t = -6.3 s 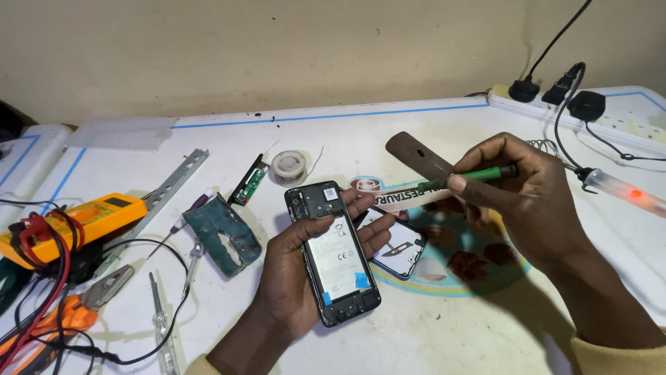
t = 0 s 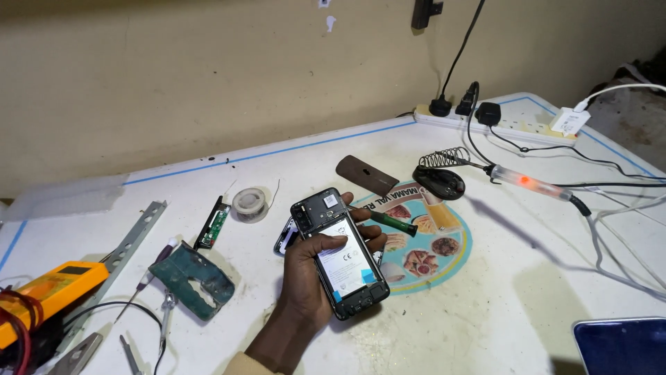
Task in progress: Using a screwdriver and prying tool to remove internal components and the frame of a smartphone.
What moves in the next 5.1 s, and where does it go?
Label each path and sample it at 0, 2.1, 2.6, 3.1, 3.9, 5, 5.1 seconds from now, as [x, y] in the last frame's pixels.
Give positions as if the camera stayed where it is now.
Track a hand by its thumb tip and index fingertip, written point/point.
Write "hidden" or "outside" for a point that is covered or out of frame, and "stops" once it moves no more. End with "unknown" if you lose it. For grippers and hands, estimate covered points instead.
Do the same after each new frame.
green-handled screwdriver: [387, 220] [387, 220] [387, 220] [387, 220] [385, 221] [401, 178] [399, 183]
white phone with round black camera: hidden hidden hidden [495, 250] [522, 158] stops
black plastic motherboard cover: [319, 209] [320, 209] [317, 205] [318, 206] [319, 209] [341, 216] [341, 216]
left hand: [345, 243]/[352, 199] [342, 241]/[355, 197] [341, 236]/[353, 194] [340, 239]/[352, 194] [343, 246]/[354, 196] [360, 235]/[377, 231] [359, 234]/[378, 233]

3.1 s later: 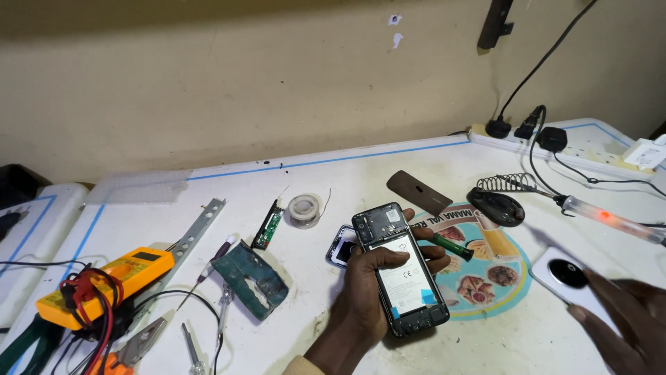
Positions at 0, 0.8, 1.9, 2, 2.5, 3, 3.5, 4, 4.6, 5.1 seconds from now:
opened black smartphone: [400, 269] [398, 274] [410, 283] [410, 283] [416, 284] [427, 291] [427, 293] [425, 296] [388, 286] [390, 287]
green-handled screwdriver: [445, 244] [445, 244] [492, 207] [490, 212] [499, 189] [496, 225] [499, 223] [490, 218] [464, 216] [463, 217]
white phone with round black camera: [578, 292] [606, 193] stops
black plastic motherboard cover: [380, 223] [382, 226] [405, 235] [405, 235] [409, 238] [422, 250] [422, 249] [418, 252] [391, 233] [393, 235]
left hand: [404, 259]/[413, 213] [408, 268]/[417, 216] [426, 257]/[441, 255] [425, 257]/[441, 257] [426, 246]/[411, 203] [441, 263]/[440, 223] [440, 264]/[438, 222] [444, 270]/[434, 228] [410, 252]/[405, 231] [412, 254]/[411, 240]
right hand: [584, 316]/[585, 294] [466, 248]/[465, 235] [485, 214]/[483, 204] [482, 218]/[482, 209] [494, 195]/[490, 186] [490, 222]/[498, 219] [492, 219]/[496, 221] [490, 232]/[484, 229] [475, 202]/[444, 219] [459, 232]/[452, 210]

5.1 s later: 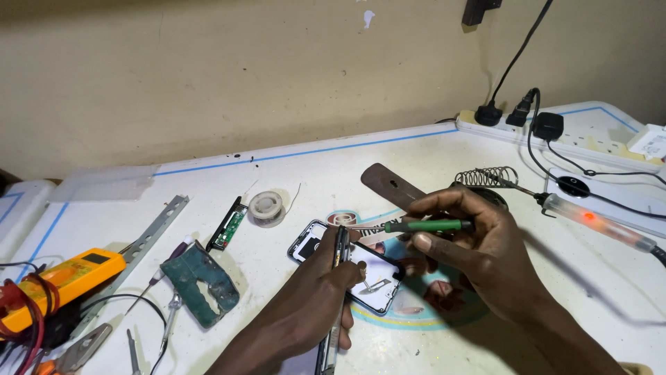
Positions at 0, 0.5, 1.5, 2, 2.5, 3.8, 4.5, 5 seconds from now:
opened black smartphone: [334, 302] [331, 302] [329, 300] [335, 299] [334, 300] [320, 300] [312, 311] [317, 310]
black plastic motherboard cover: [341, 244] [339, 243] [337, 239] [346, 237] [345, 239] [335, 240] [319, 250] [323, 254]
left hand: [356, 267]/[367, 247] [353, 263]/[361, 241] [350, 261]/[361, 227] [360, 261]/[370, 219] [356, 258]/[365, 215] [338, 263]/[357, 221] [335, 266]/[360, 276] [315, 228]/[360, 270]
right hand: [416, 241]/[414, 214] [412, 242]/[414, 222] [414, 228]/[413, 222] [412, 229]/[408, 228] [412, 229]/[410, 231] [424, 229]/[427, 215] [371, 298]/[367, 280] [373, 300]/[378, 292]

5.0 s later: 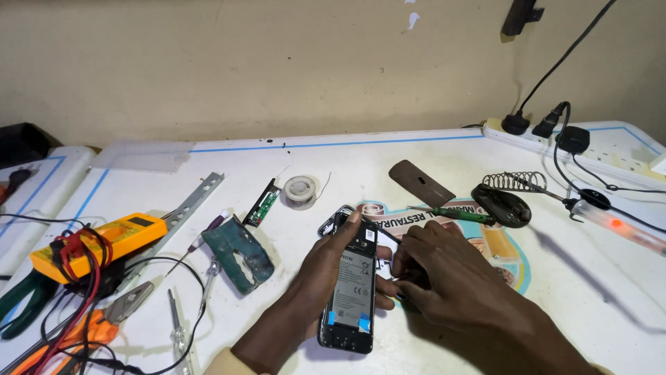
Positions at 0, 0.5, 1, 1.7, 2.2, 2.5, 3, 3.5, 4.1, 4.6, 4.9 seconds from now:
opened black smartphone: [352, 285] [349, 283] [351, 281] [367, 287] [373, 289] stops
small metal prying blade: hidden hidden hidden [408, 220] [412, 225] [407, 239] [403, 244] [402, 246] [399, 246] [405, 249] [404, 257]
left hand: [358, 209]/[392, 255] [333, 202]/[397, 257] [336, 201]/[391, 256] [391, 255]/[385, 239] [394, 262]/[372, 222] [396, 262]/[370, 224] [400, 263]/[377, 224] [399, 262]/[376, 224] [399, 265]/[375, 226] [399, 275]/[376, 222] [398, 273]/[374, 222]
right hand: [399, 285]/[404, 278] [410, 288]/[412, 288] [431, 279]/[394, 258] [422, 246]/[413, 218] [426, 232]/[418, 218] [415, 239]/[417, 240] [409, 242]/[433, 254] [410, 244]/[433, 255] [407, 248]/[424, 255] [415, 246]/[432, 252] [412, 251]/[431, 256]

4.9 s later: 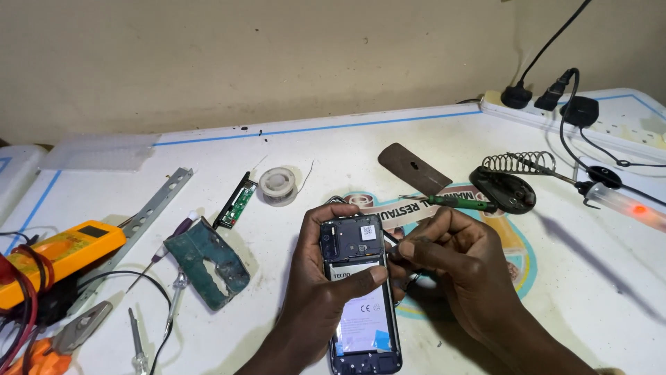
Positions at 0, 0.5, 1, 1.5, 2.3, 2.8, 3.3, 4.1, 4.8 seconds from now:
opened black smartphone: [360, 296] [361, 295] [361, 296] [362, 299] [363, 300] [368, 307] [367, 310] [363, 307] [362, 301]
black plastic motherboard cover: [353, 237] [352, 237] [352, 239] [354, 241] [364, 224] [379, 212] [384, 213] [401, 194] hidden
left hand: [387, 275]/[358, 214] [387, 272]/[357, 218] [388, 274]/[360, 219] [383, 267]/[362, 220] [394, 276]/[373, 224] [402, 285]/[387, 223] [403, 291]/[392, 228] [400, 290]/[393, 240] [393, 275]/[384, 209]
right hand: [403, 246]/[424, 251] [402, 244]/[423, 252] [399, 252]/[416, 254] [417, 242]/[436, 242] [399, 230]/[381, 229] [403, 221]/[403, 243] [408, 219]/[407, 235] [425, 202]/[420, 211] [433, 227]/[434, 194]

